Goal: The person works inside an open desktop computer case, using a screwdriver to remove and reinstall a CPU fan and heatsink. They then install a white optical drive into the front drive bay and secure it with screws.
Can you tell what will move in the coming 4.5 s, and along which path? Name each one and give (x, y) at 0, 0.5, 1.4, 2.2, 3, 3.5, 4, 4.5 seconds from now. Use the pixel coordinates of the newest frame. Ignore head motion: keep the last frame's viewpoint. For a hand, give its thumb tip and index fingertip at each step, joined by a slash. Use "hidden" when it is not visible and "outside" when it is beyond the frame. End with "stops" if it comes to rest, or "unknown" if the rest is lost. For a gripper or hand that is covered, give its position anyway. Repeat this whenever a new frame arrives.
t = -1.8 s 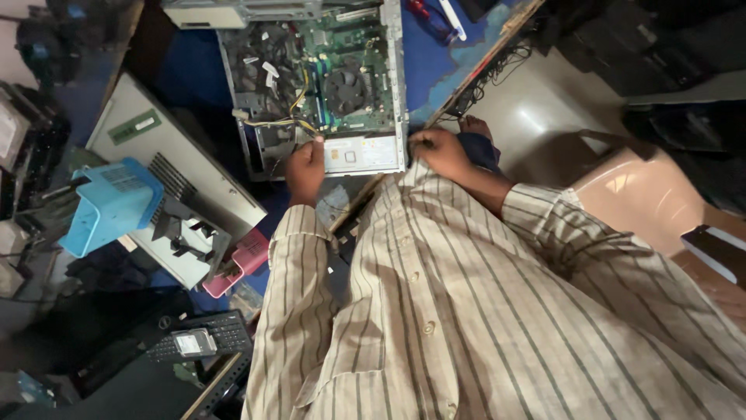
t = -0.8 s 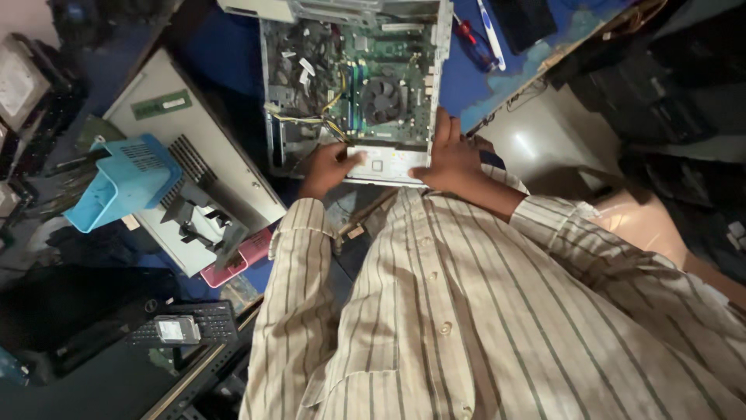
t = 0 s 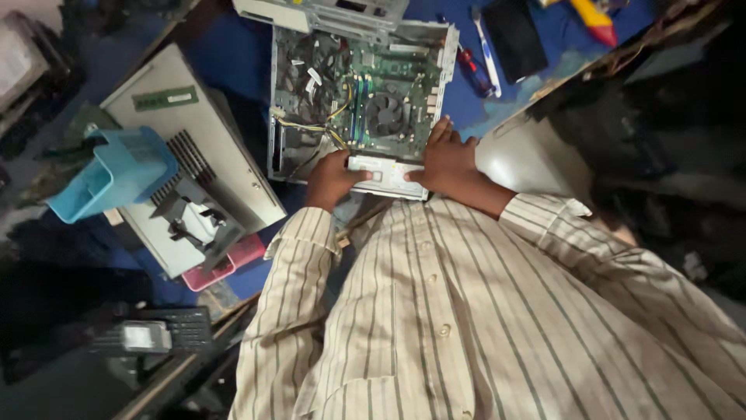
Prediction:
silver power supply unit: (387, 176) (386, 166) (366, 169) stops
red and blue screwdriver: (465, 60) (465, 60) (465, 60) (465, 60) (456, 71) (469, 126) (453, 141) (442, 172)
left hand: (371, 177)/(361, 158) (405, 189)/(350, 165) (416, 189)/(352, 147) (420, 194)/(364, 182) (334, 240)/(330, 237) (228, 175)/(224, 178) (234, 173)/(235, 175) (366, 167)/(366, 158)
right hand: (408, 180)/(449, 115) (442, 162)/(443, 138) (573, 196)/(584, 199) (508, 128)/(511, 116) (448, 87)/(458, 71) (470, 142)/(470, 131) (461, 158)/(456, 142) (459, 182)/(447, 164)

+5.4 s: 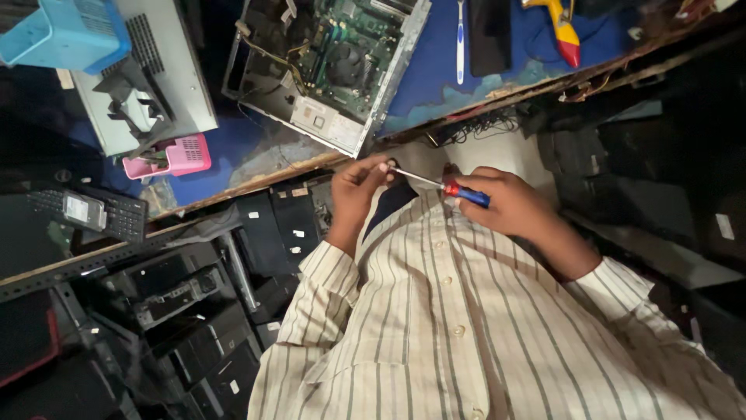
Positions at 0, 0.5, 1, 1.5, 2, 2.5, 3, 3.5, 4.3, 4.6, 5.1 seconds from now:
red and blue screwdriver: (451, 189) (461, 202) (445, 191) (432, 174) (428, 165) (427, 163) stops
small metal screw: (389, 167) (398, 181) (385, 167) (385, 148) (383, 139) (380, 137) (379, 136) (377, 137) hidden hidden hidden
left hand: (383, 167)/(385, 158) (391, 182)/(395, 172) (383, 174)/(388, 165) (358, 151)/(318, 115) (364, 153)/(316, 111) (364, 153)/(317, 111) (365, 152)/(317, 111) (364, 153)/(318, 110) (366, 153)/(322, 110) (368, 153)/(318, 110) (371, 156)/(316, 111)
right hand: (460, 205)/(451, 181) (460, 216)/(458, 207) (443, 204)/(441, 201) (429, 185)/(430, 184) (426, 179)/(429, 173) (423, 176)/(424, 171) (424, 177)/(427, 170) (425, 171)/(428, 168) (424, 173)/(435, 171) (424, 167)/(434, 161) (425, 163)/(434, 161)

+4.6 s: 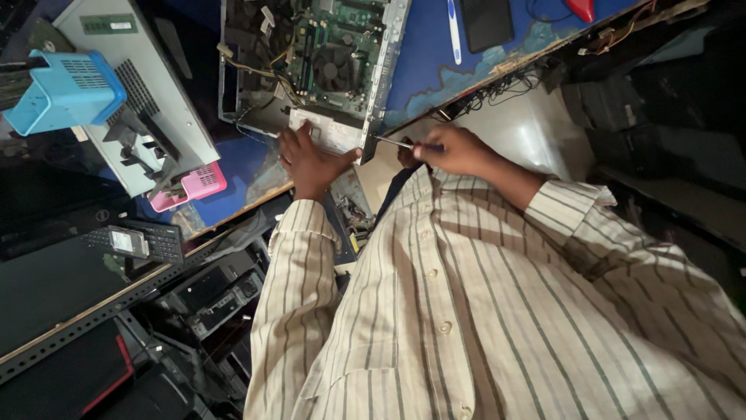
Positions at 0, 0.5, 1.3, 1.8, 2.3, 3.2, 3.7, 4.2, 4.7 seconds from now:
red and blue screwdriver: (418, 148) (418, 147) (420, 146) (422, 142) (421, 143) (420, 135) stops
right hand: (419, 156)/(430, 147) (420, 151)/(430, 146) (420, 158)/(423, 150) (428, 152)/(439, 147) (428, 153)/(440, 152) (426, 145)/(444, 140) (426, 152)/(439, 145) (421, 147)/(438, 149) (425, 147)/(437, 137)

